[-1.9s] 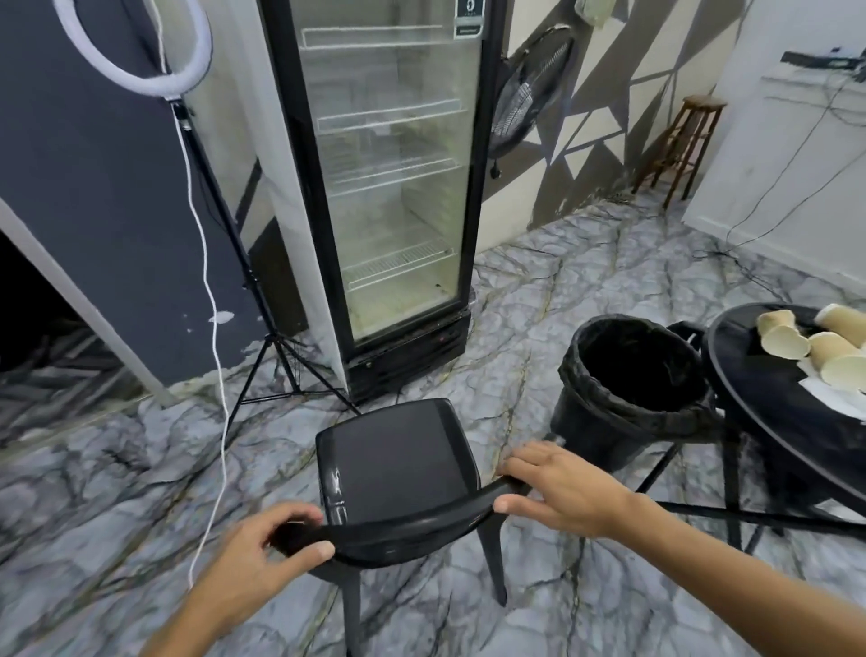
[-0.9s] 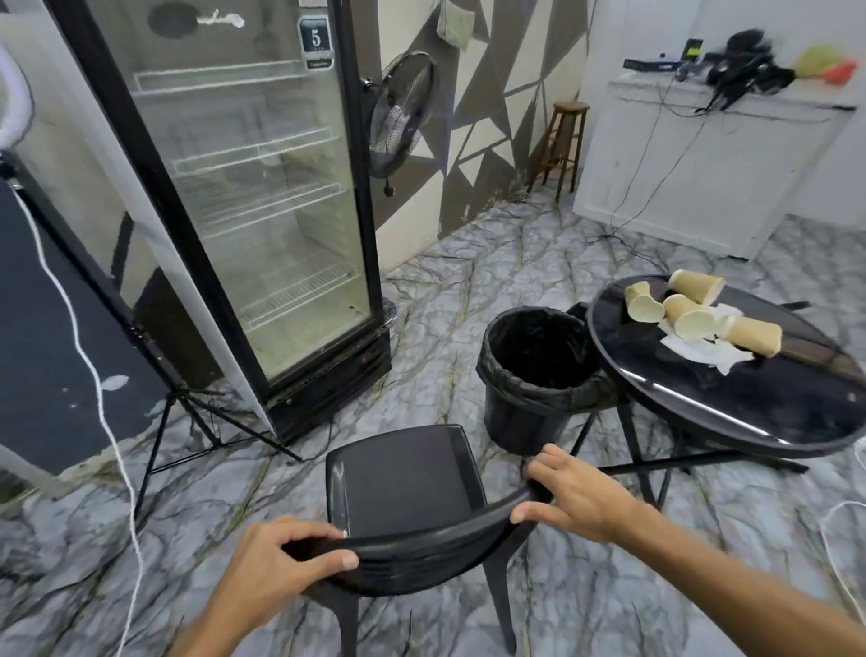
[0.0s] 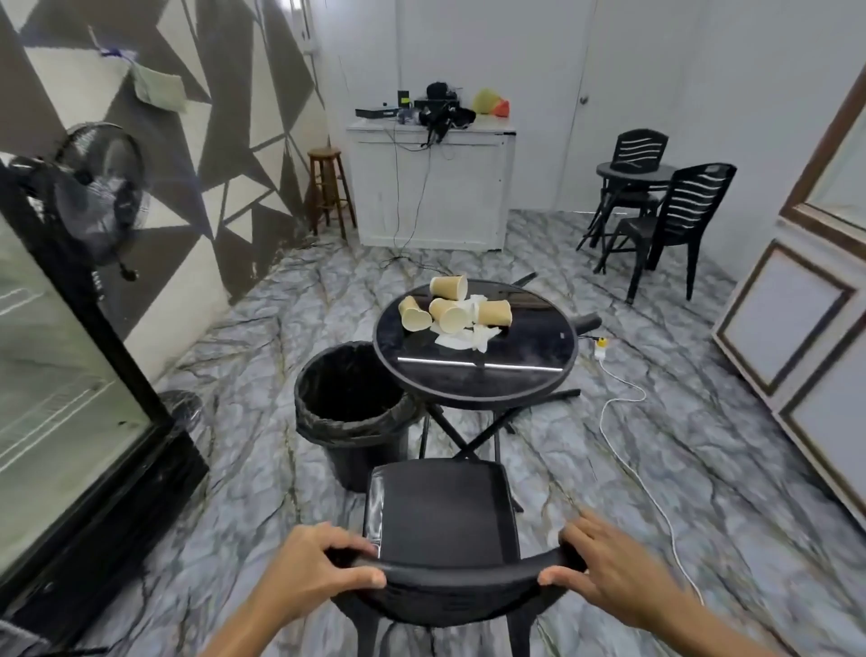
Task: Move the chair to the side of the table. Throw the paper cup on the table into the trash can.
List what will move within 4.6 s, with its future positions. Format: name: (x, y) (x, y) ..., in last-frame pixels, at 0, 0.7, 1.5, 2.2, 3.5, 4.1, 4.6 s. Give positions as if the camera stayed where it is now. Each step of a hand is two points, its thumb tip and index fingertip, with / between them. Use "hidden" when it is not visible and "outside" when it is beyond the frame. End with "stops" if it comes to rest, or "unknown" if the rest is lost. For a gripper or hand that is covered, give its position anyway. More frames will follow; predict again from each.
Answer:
black plastic chair: (442, 549) (454, 526) (464, 503) stops
left hand: (382, 581)/(375, 552) (388, 525)/(377, 516) (590, 423)/(557, 392) (787, 336)/(738, 319) (702, 218)/(671, 220) (654, 194)/(628, 202) (618, 180)/(596, 186)
right hand: (539, 570)/(568, 550) (544, 545)/(563, 533) (691, 438)/(696, 414) (826, 347)/(828, 334) (719, 224)/(716, 221) (659, 195)/(656, 191) (623, 178)/(617, 177)

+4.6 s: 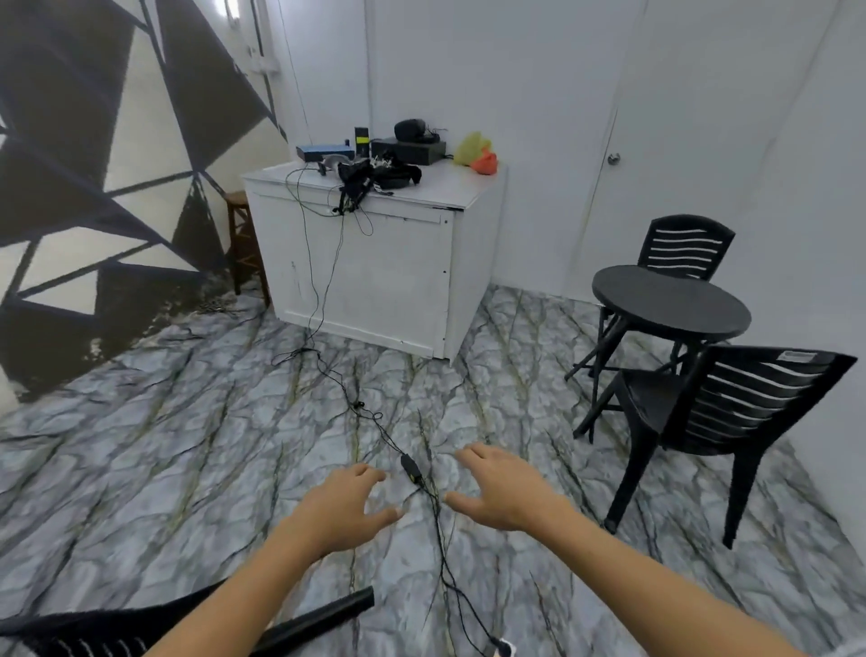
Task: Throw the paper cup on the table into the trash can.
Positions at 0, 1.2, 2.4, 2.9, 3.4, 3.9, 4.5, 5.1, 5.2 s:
black plastic chair: (149, 630) (149, 630) (149, 630) outside outside outside outside outside outside
left hand: (410, 507)/(388, 472) (260, 327)/(238, 332) (109, 374)/(73, 398) (60, 477)/(33, 518) (87, 567)/(82, 597) (138, 609)/(133, 636) (101, 606)/(117, 630) (76, 604)/(84, 613) (61, 598)/(67, 604)
right hand: (443, 490)/(457, 452) (281, 310)/(281, 299) (110, 354)/(87, 357) (36, 445)/(14, 457) (58, 557)/(34, 581) (117, 607)/(103, 635) (72, 604)/(62, 637) (37, 592)/(29, 621) (36, 586)/(28, 618)

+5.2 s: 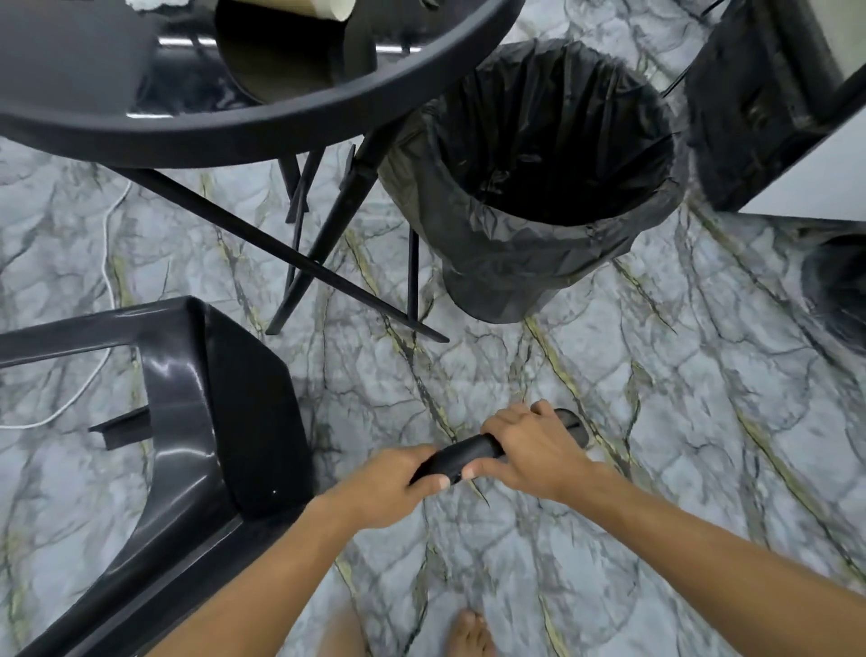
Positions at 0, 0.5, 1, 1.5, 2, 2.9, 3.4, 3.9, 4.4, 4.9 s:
black plastic chair: (237, 461) (137, 500) outside outside outside outside outside outside outside (8, 516)
left hand: (447, 476)/(444, 474) (335, 549)/(356, 527) outside unknown
right hand: (467, 473)/(487, 438) (428, 521)/(478, 471) outside unknown

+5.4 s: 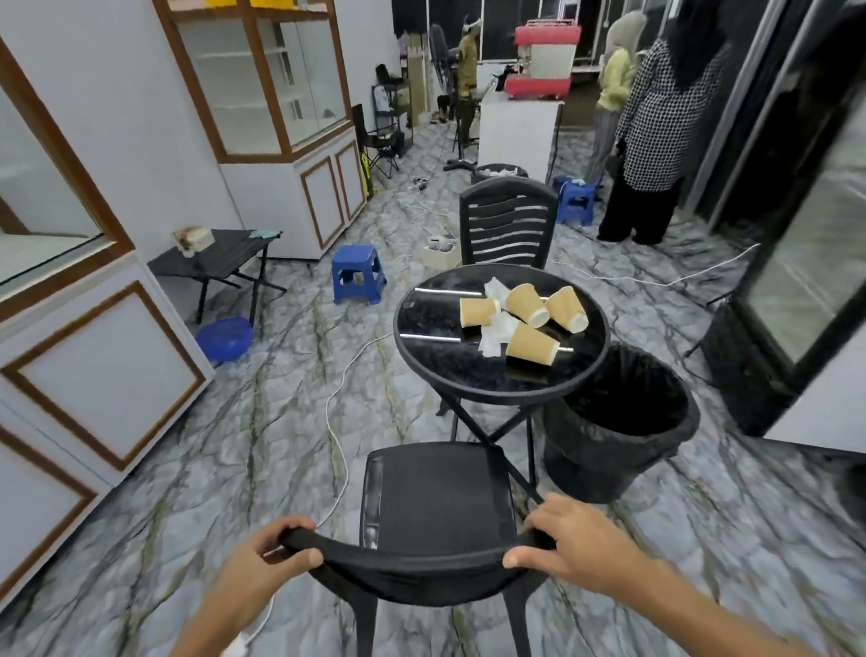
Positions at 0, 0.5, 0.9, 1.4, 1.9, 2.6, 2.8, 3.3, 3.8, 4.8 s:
black plastic chair: (436, 535) (470, 524) (470, 527) (470, 524) (464, 526) (474, 529) stops
left hand: (325, 575)/(312, 549) (362, 507)/(367, 483) (370, 508)/(382, 495) (370, 504)/(381, 496) (358, 514)/(367, 499) (525, 477)/(514, 452) (583, 466)/(565, 443) (728, 449)/(693, 425) (681, 388)/(648, 378) (607, 319)/(576, 320)
right hand: (508, 559)/(529, 537) (537, 552)/(567, 555) (545, 556)/(574, 558) (541, 554)/(576, 562) (525, 552)/(569, 564) (595, 500)/(625, 497) (641, 490)/(656, 472) (799, 465)/(769, 445) (710, 392)/(724, 398) (613, 309)/(609, 303)

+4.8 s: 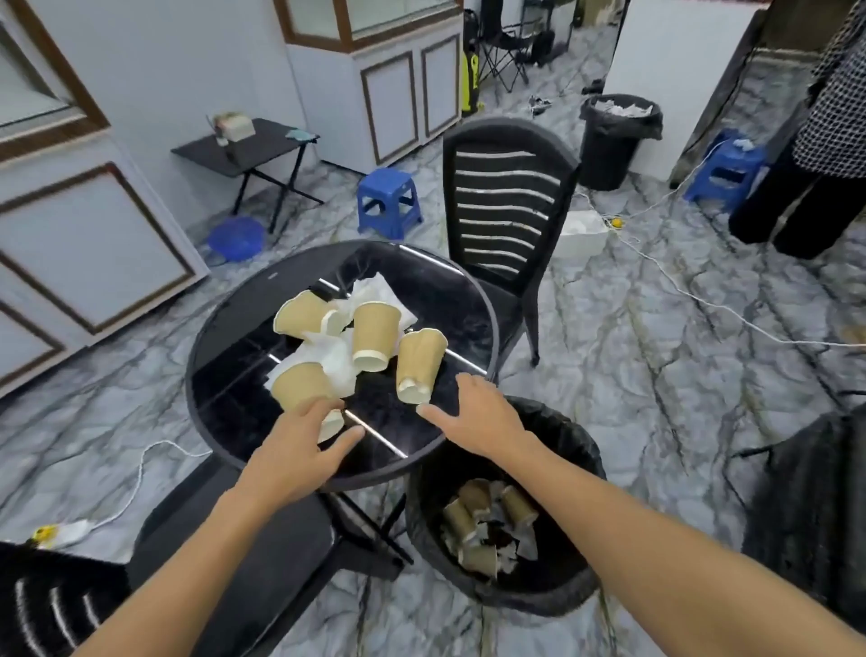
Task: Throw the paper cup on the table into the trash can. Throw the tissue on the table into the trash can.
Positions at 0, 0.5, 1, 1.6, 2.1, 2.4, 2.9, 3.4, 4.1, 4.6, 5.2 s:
crumpled brown paper cup: (419, 364) (416, 358) (417, 354) (435, 377) (528, 423) (553, 461) hidden hidden hidden hidden hidden
brown paper cup: (306, 397) (311, 393) (314, 396) (343, 410) (447, 434) (476, 460) (480, 500) (484, 508) stops
left hand: (360, 427)/(345, 400) (344, 402)/(322, 370) (339, 408)/(317, 368) (368, 426)/(349, 378) (496, 460)/(481, 409) (534, 488)/(521, 438) (527, 504)/(512, 464) (514, 500)/(493, 462) (491, 473)/(466, 433) (366, 426)/(337, 398) (336, 340)/(311, 320)
right hand: (420, 406)/(459, 384) (390, 371)/(438, 358) (396, 375)/(436, 346) (424, 399)/(458, 367) (524, 445)/(553, 411) (550, 476)/(581, 451) (541, 496)/(557, 474) (536, 487)/(551, 464) (507, 430)/(523, 395) (405, 393)/(434, 352) (357, 344)/(397, 312)

